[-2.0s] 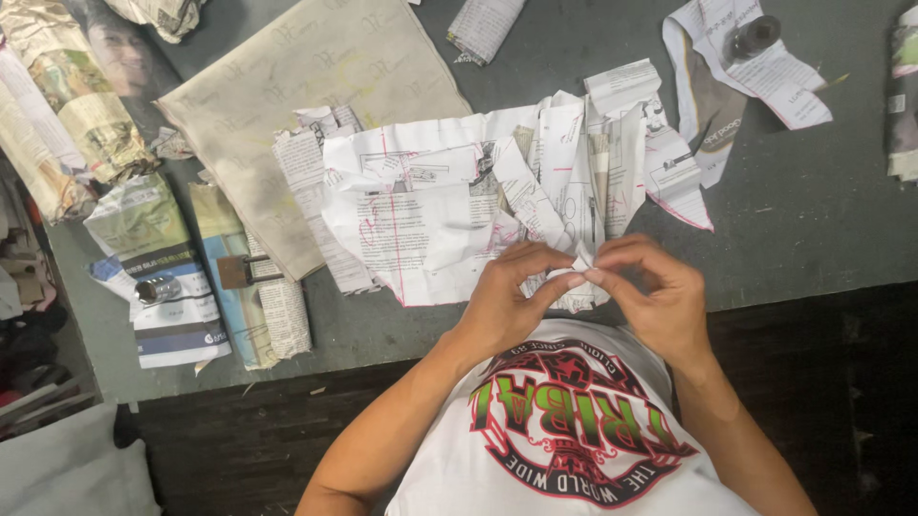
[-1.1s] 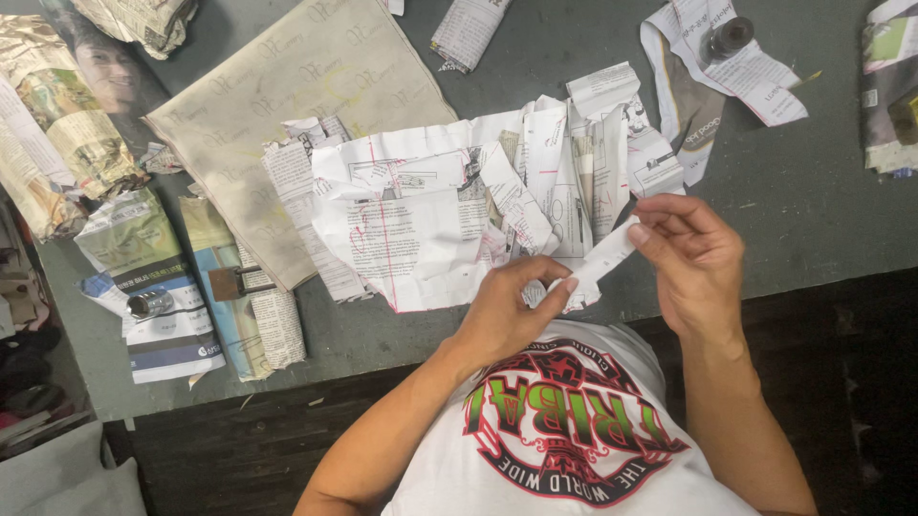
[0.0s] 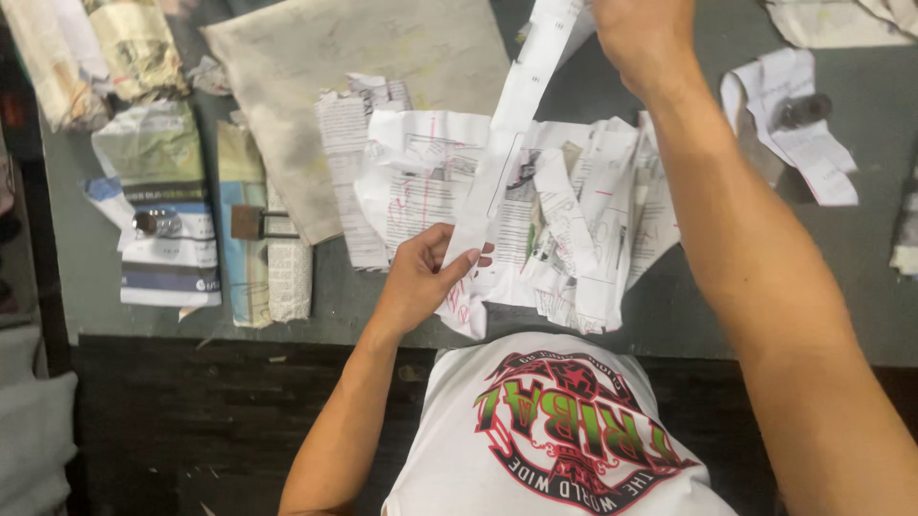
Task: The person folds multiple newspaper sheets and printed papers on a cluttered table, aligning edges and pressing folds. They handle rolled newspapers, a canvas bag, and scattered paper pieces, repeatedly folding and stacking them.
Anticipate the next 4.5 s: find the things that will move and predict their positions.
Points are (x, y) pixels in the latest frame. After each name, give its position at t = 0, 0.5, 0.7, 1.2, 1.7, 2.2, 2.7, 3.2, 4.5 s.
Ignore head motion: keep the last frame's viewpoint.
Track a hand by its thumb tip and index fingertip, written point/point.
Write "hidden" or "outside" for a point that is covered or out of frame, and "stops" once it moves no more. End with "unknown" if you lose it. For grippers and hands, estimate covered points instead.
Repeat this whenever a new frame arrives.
long narrow white paper strip: (505, 136) (414, 192) (354, 282) (380, 317) (377, 314) (443, 155) (552, 109) (551, 109) (532, 132)
left hand: (475, 254)/(480, 236) (377, 346)/(373, 331) (333, 394)/(332, 386) (357, 460)/(358, 454) (358, 453)/(361, 450) (375, 337)/(376, 310) (441, 297)/(441, 275) (431, 287)/(432, 281) (428, 317)/(426, 291)

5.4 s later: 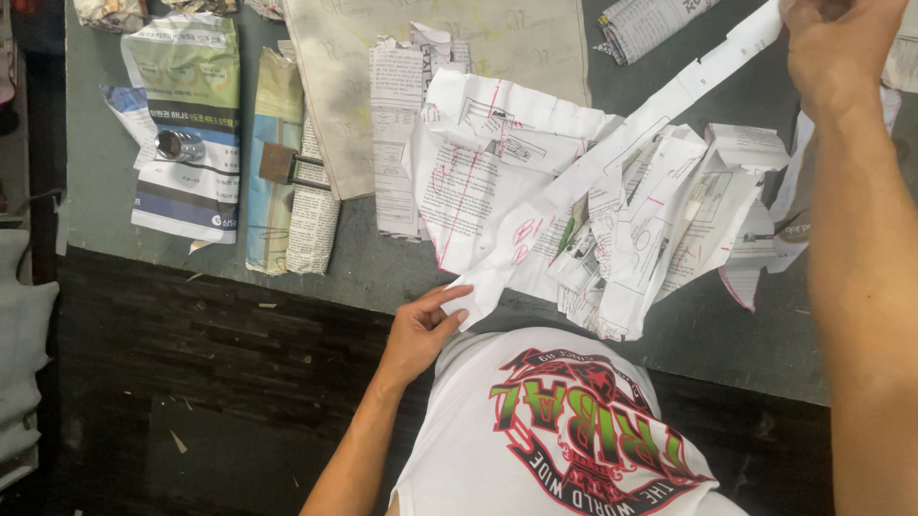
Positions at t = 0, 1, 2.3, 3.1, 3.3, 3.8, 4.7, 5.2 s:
long narrow white paper strip: (617, 143) (616, 149) (619, 131) (636, 161) (636, 165) (634, 164) (540, 216) (564, 245)
left hand: (467, 318)/(470, 291) (466, 315)/(469, 282) (437, 273)/(439, 246) (406, 236)/(407, 240) (402, 238)/(404, 242) (407, 244)/(408, 248) (388, 298)/(411, 268) (428, 175)/(406, 144)
right hand: outside (803, 4)/(815, 16) (838, 33)/(830, 27) (847, 81)/(841, 66) (849, 74)/(842, 64) (843, 74)/(836, 63) (654, 91)/(625, 76) (739, 245)/(733, 221)

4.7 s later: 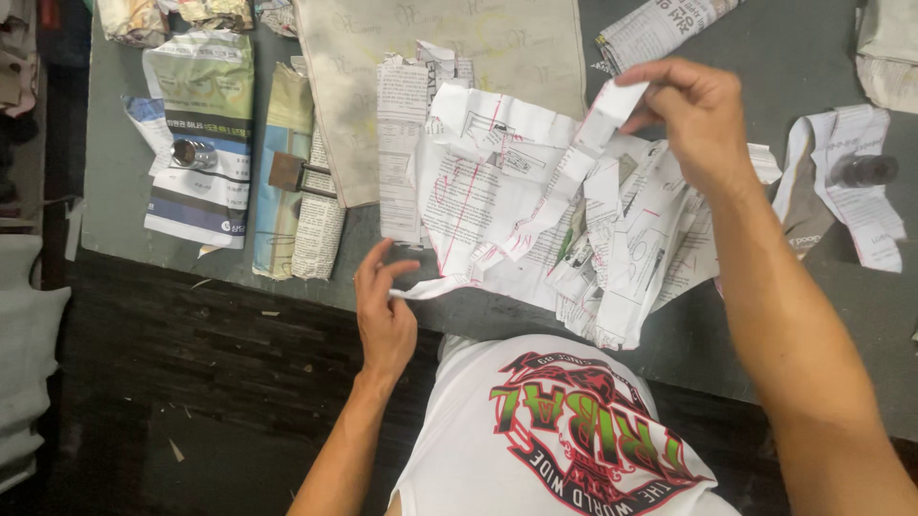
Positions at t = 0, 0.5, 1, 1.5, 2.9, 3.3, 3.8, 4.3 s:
long narrow white paper strip: (542, 218) (565, 247) (590, 251) (640, 266) (586, 130) stops
wide curved paper piece with pink edge: (764, 223) (764, 223) (764, 223) (764, 223) (620, 223) (521, 211) (504, 138) outside
left hand: (393, 298)/(416, 269) (433, 179)/(412, 148) (475, 150)/(468, 140) (572, 287)/(575, 258) (623, 172)/(625, 143) (445, 98)/(454, 99) (428, 25)/(426, 34) outside
right hand: (652, 96)/(624, 83) (739, 247)/(733, 223) (714, 279)/(714, 252) (779, 271)/(780, 246) (632, 296)/(649, 257) (615, 308)/(616, 291) (612, 257)/(605, 253) (655, 104)/(649, 104)

